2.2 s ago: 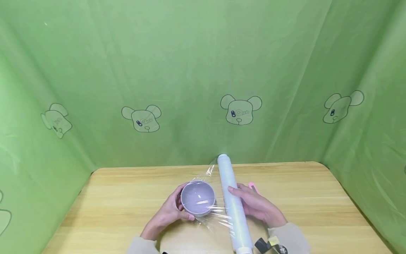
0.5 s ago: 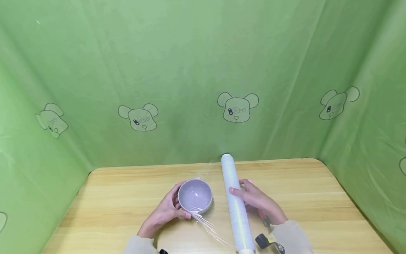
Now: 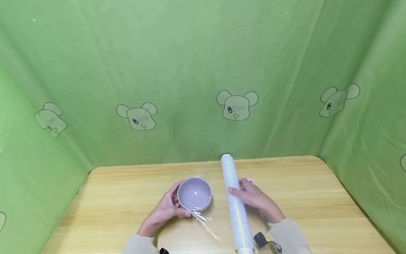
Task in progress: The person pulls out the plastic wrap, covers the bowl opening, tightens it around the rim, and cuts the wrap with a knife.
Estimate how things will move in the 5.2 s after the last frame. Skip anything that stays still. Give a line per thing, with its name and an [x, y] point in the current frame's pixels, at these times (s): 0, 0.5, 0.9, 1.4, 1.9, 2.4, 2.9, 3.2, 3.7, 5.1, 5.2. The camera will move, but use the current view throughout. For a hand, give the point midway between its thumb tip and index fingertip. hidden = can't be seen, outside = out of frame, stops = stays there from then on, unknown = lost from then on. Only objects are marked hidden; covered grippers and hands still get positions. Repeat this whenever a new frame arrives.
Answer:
pink utility knife: [260, 209] [260, 209] [260, 209] [260, 209] [260, 209] [257, 201] [259, 184] [256, 183] [257, 182] [256, 178] [256, 177]
right hand: [243, 185] [242, 185] [243, 182] [243, 182] [259, 177] [266, 195] [267, 180] [264, 178] stops

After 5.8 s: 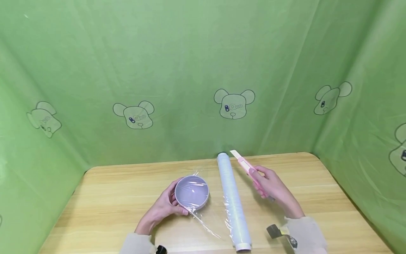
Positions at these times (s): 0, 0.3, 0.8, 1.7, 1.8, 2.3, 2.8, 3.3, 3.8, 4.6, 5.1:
pink utility knife: [253, 175] [253, 175] [250, 178] [231, 169] [230, 169] [227, 168] [227, 167] [230, 167] stops
left hand: [195, 194] [195, 194] [189, 180] [217, 156] [220, 158] [222, 162] [223, 162] stops
right hand: [258, 171] [258, 173] [256, 172] [236, 161] [235, 161] [233, 157] [232, 157] [234, 159] [234, 155] stops

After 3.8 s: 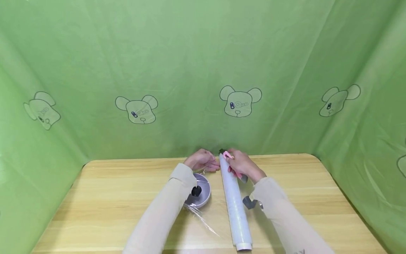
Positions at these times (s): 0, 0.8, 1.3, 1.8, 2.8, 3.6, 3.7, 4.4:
pink utility knife: [233, 165] [232, 164] [233, 164] [234, 164] [234, 165] [242, 173] [242, 173] [243, 170]
right hand: [237, 154] [234, 153] [235, 153] [237, 153] [237, 155] [242, 162] [243, 162] [244, 158]

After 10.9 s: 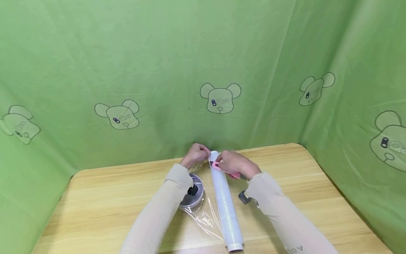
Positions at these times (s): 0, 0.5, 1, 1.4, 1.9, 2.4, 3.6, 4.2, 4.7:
pink utility knife: [227, 171] [229, 174] [231, 176] [233, 177] [234, 177] [233, 175] [236, 184] [242, 197] [246, 208]
right hand: [228, 163] [229, 166] [231, 170] [233, 170] [236, 169] [233, 168] [234, 174] [239, 186] [239, 195]

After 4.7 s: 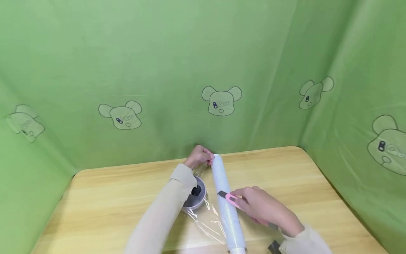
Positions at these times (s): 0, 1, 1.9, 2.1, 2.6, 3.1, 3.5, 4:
pink utility knife: [246, 208] [254, 246] [267, 250] [264, 224] [243, 205] [241, 215] [245, 225] [252, 232]
right hand: [239, 195] [250, 234] [265, 239] [256, 208] [241, 191] [239, 202] [240, 211] [246, 216]

